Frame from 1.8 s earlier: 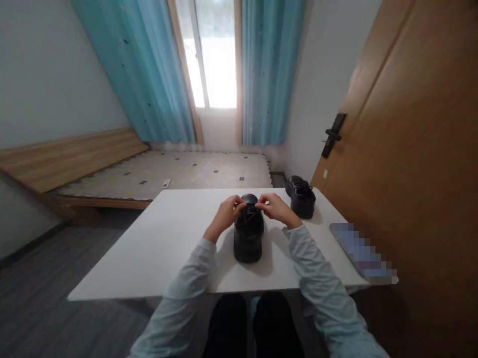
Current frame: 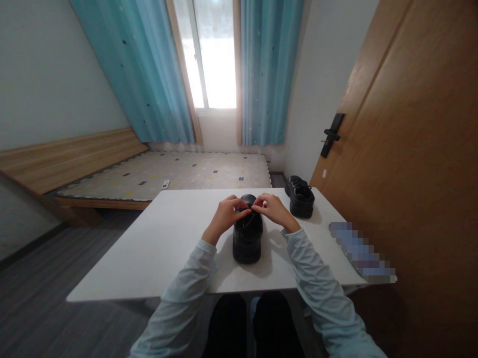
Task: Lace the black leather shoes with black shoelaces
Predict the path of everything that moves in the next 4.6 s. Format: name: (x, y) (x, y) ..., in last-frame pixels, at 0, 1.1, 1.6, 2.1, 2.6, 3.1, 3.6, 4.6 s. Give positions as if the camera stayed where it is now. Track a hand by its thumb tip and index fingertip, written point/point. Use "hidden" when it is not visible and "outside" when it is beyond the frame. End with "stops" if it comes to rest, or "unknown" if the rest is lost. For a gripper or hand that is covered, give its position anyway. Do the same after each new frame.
left hand: (250, 210)/(247, 210) (240, 217)/(236, 219) (251, 209)/(250, 206) (248, 208)/(245, 209) (241, 206)/(238, 211) (240, 209)/(235, 215) (242, 206)/(241, 206) (249, 210)/(250, 209)
right hand: (252, 207)/(253, 208) (261, 213)/(266, 216) (257, 204)/(256, 206) (253, 204)/(254, 207) (261, 207)/(261, 210) (263, 209)/(264, 212) (262, 207)/(264, 209) (258, 207)/(254, 208)

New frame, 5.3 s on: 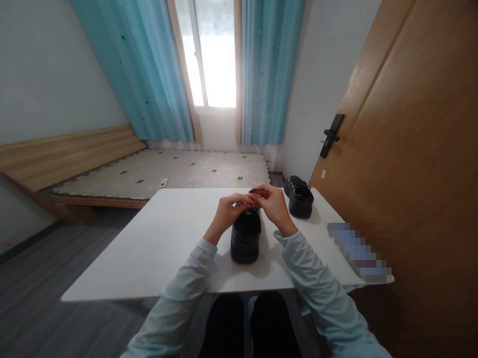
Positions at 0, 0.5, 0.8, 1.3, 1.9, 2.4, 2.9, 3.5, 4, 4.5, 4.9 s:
left hand: (252, 204)/(254, 205) (247, 200)/(253, 201) (251, 198)/(257, 200) (254, 197)/(261, 200) (249, 190)/(252, 189) (250, 187)/(252, 185) (252, 197)/(253, 195) (250, 213)/(249, 204) (253, 209)/(251, 202) (252, 208)/(247, 202) (248, 210)/(246, 209)
right hand: (249, 194)/(249, 194) (236, 217)/(240, 204) (237, 213)/(240, 206) (236, 215)/(238, 208) (247, 208)/(245, 204) (244, 209)/(238, 208) (247, 204)/(245, 205) (251, 202)/(251, 203) (250, 202)/(252, 201) (253, 200)/(252, 200) (256, 200)/(255, 200)

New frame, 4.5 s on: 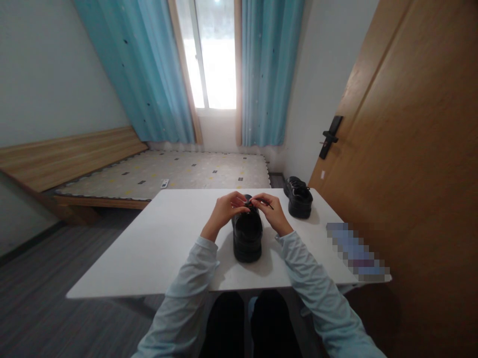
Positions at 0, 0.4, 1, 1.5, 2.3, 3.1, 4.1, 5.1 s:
left hand: (251, 209)/(246, 203) (246, 210)/(245, 209) (243, 196)/(241, 201) (239, 197)/(236, 203) (241, 206)/(237, 209) (240, 212)/(242, 212) (238, 210)/(242, 214) (244, 206)/(245, 204)
right hand: (251, 201)/(251, 201) (254, 201)/(254, 201) (258, 199)/(256, 200) (261, 197)/(263, 204) (260, 202)/(263, 205) (258, 218)/(261, 220) (257, 210)/(247, 208) (251, 210)/(246, 205)

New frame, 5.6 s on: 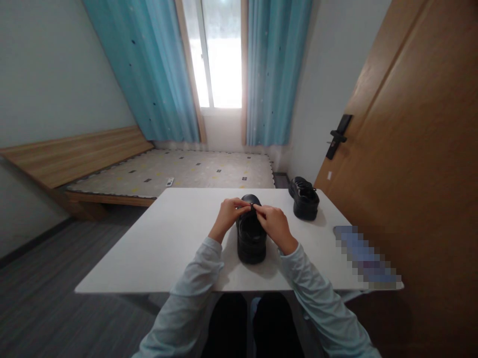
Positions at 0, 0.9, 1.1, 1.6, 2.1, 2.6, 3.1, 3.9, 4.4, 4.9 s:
left hand: (251, 208)/(251, 207) (252, 212)/(252, 212) (251, 212)/(252, 213) (249, 211)/(249, 212) (248, 210)/(245, 215) (244, 211)/(242, 216) (243, 213)/(242, 218) (251, 220)/(245, 213) (251, 219)/(244, 213) (251, 212)/(243, 208)
right hand: (257, 212)/(251, 206) (255, 211)/(254, 211) (255, 211)/(255, 211) (257, 210)/(258, 211) (259, 211)/(259, 206) (261, 212)/(264, 204) (261, 214)/(266, 205) (262, 214)/(267, 208) (260, 220)/(263, 206) (259, 211)/(260, 203)

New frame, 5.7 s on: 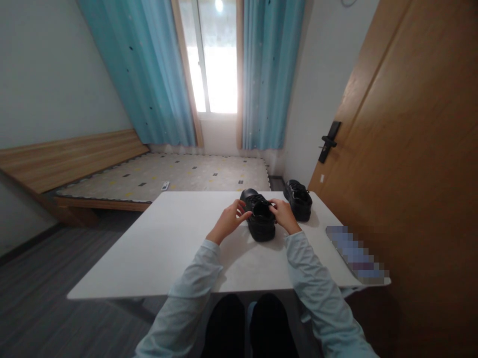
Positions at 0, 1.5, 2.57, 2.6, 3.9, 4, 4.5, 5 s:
black leather shoe: (258, 216) (274, 203) (275, 200) (275, 200) (250, 216) (249, 219) (247, 226) (247, 233)
black shoelace: (255, 201) (272, 190) (274, 188) (274, 188) (250, 202) (249, 203) (249, 211) (248, 213)
left hand: (251, 213)/(246, 207) (239, 218)/(239, 220) (239, 218)/(240, 220) (239, 218)/(240, 220) (243, 208)/(239, 201) (244, 209)/(239, 201) (242, 217)/(249, 205) (242, 222)/(247, 212)
right hand: (269, 207)/(264, 204) (271, 205)/(274, 202) (272, 208)/(277, 200) (273, 208)/(277, 200) (242, 230)/(244, 221) (241, 230)/(243, 224) (244, 230)/(245, 232) (253, 227)/(249, 225)

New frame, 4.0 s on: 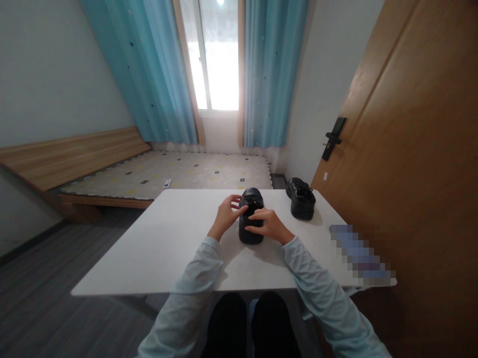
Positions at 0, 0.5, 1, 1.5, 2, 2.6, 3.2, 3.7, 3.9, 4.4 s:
black leather shoe: (252, 217) (250, 224) (250, 232) (248, 235) stops
black shoelace: (252, 201) (252, 208) (251, 211) (250, 212) (249, 212) (252, 210) (253, 209) (254, 219) (254, 219) (248, 213)
left hand: (247, 207)/(242, 199) (244, 215)/(252, 202) (245, 220)/(250, 210) (244, 223)/(249, 212) (250, 221)/(249, 212) (249, 221)/(249, 212) (249, 221)/(248, 212) (249, 217)/(248, 212) (248, 215)/(248, 213) (243, 216)/(244, 213)
right hand: (245, 229)/(247, 222) (248, 228)/(248, 230) (257, 225)/(253, 223) (250, 219)/(252, 212) (251, 213)/(253, 217) (258, 204)/(260, 208) (265, 200)/(265, 205) (275, 196)/(271, 203) (258, 207)/(258, 208) (255, 216)/(249, 215)

